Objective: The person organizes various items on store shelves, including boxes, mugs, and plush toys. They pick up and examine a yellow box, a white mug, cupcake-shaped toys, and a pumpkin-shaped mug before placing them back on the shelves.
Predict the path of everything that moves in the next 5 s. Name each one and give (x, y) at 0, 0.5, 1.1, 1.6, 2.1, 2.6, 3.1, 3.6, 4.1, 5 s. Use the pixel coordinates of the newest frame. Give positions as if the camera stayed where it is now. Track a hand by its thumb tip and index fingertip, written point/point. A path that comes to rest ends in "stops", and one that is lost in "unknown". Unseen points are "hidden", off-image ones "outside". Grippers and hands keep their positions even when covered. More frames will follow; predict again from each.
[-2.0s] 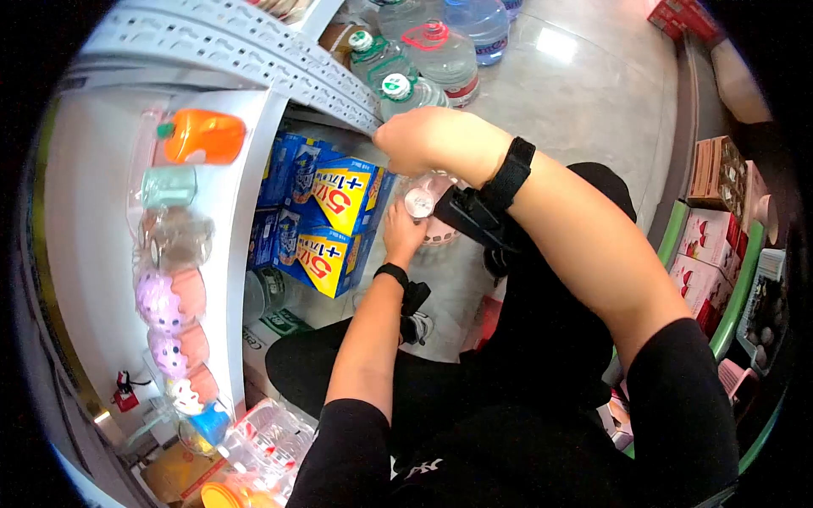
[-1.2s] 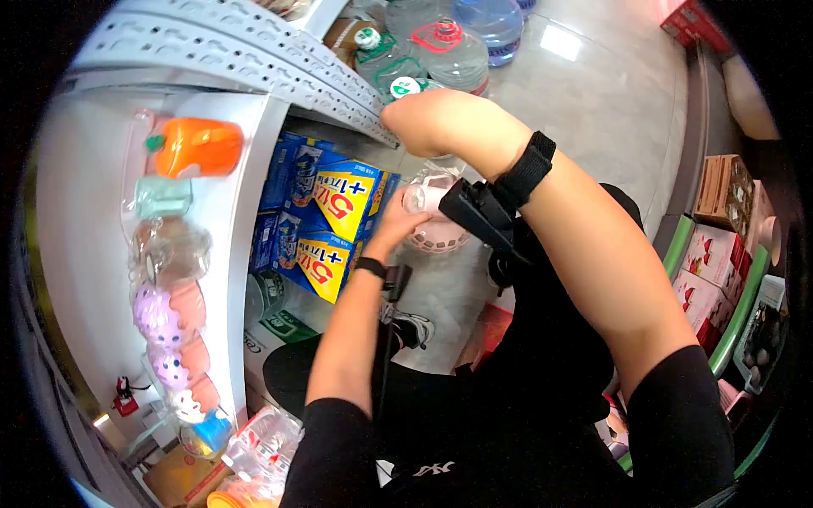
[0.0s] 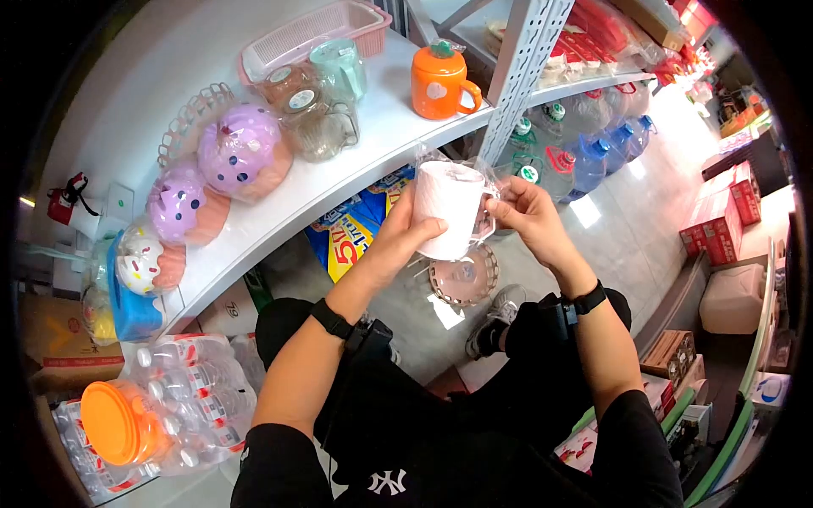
pale pink mug in plastic wrap: (448, 210) (457, 210) (455, 211) (456, 211) (454, 107) (368, 154) (401, 190) (399, 191) (341, 130) (349, 74)
mint green cup in plastic wrap: (339, 70) (339, 70) (339, 70) (339, 70) (339, 70) (339, 70) (333, 61) (333, 62) (300, 62) (300, 62)
left hand: (445, 220)/(440, 176) (449, 221)/(449, 177) (450, 225)/(447, 179) (447, 226)/(449, 179) (396, 168)/(384, 129) (301, 199)/(376, 144) (323, 209)/(398, 182) (326, 209)/(400, 188) (324, 165)/(362, 119) (338, 161)/(302, 109)
right hand: (489, 203)/(484, 196) (497, 204)/(493, 198) (493, 205)/(495, 203) (492, 208)/(493, 203) (493, 136)/(497, 129) (420, 44)/(413, 61) (323, 67)/(344, 46) (333, 67)/(337, 48) (333, 90)/(357, 62) (342, 94)/(361, 50)

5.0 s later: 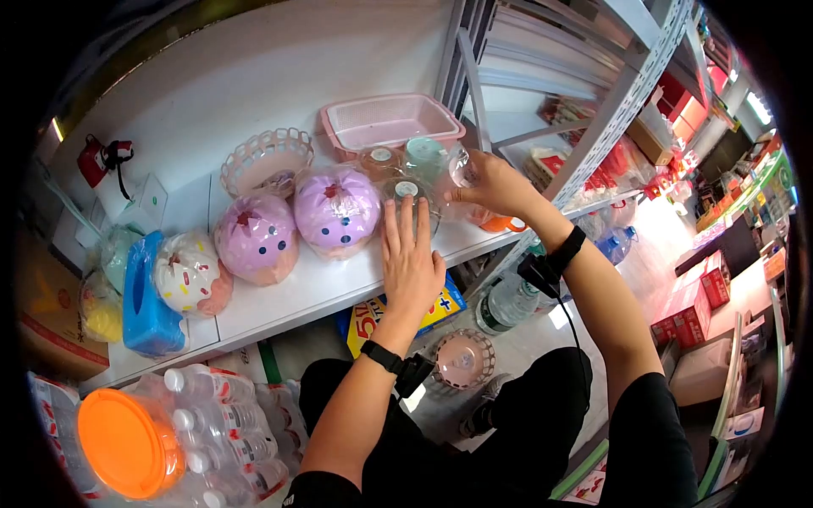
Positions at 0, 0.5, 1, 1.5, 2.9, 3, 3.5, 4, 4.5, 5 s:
left hand: (432, 252)/(422, 202) (429, 253)/(420, 204) (430, 252)/(421, 202) (430, 251)/(420, 201) (437, 255)/(436, 218) (441, 259)/(443, 225) (486, 279)/(494, 251) stops
right hand: (450, 198)/(463, 164) (439, 186)/(435, 160) (429, 167)/(424, 150) (425, 164)/(424, 146) (468, 134)/(464, 120) (524, 152)/(522, 141) (524, 216)/(525, 213) (518, 182)/(520, 176) (520, 180)/(519, 177) (504, 199)/(516, 171)

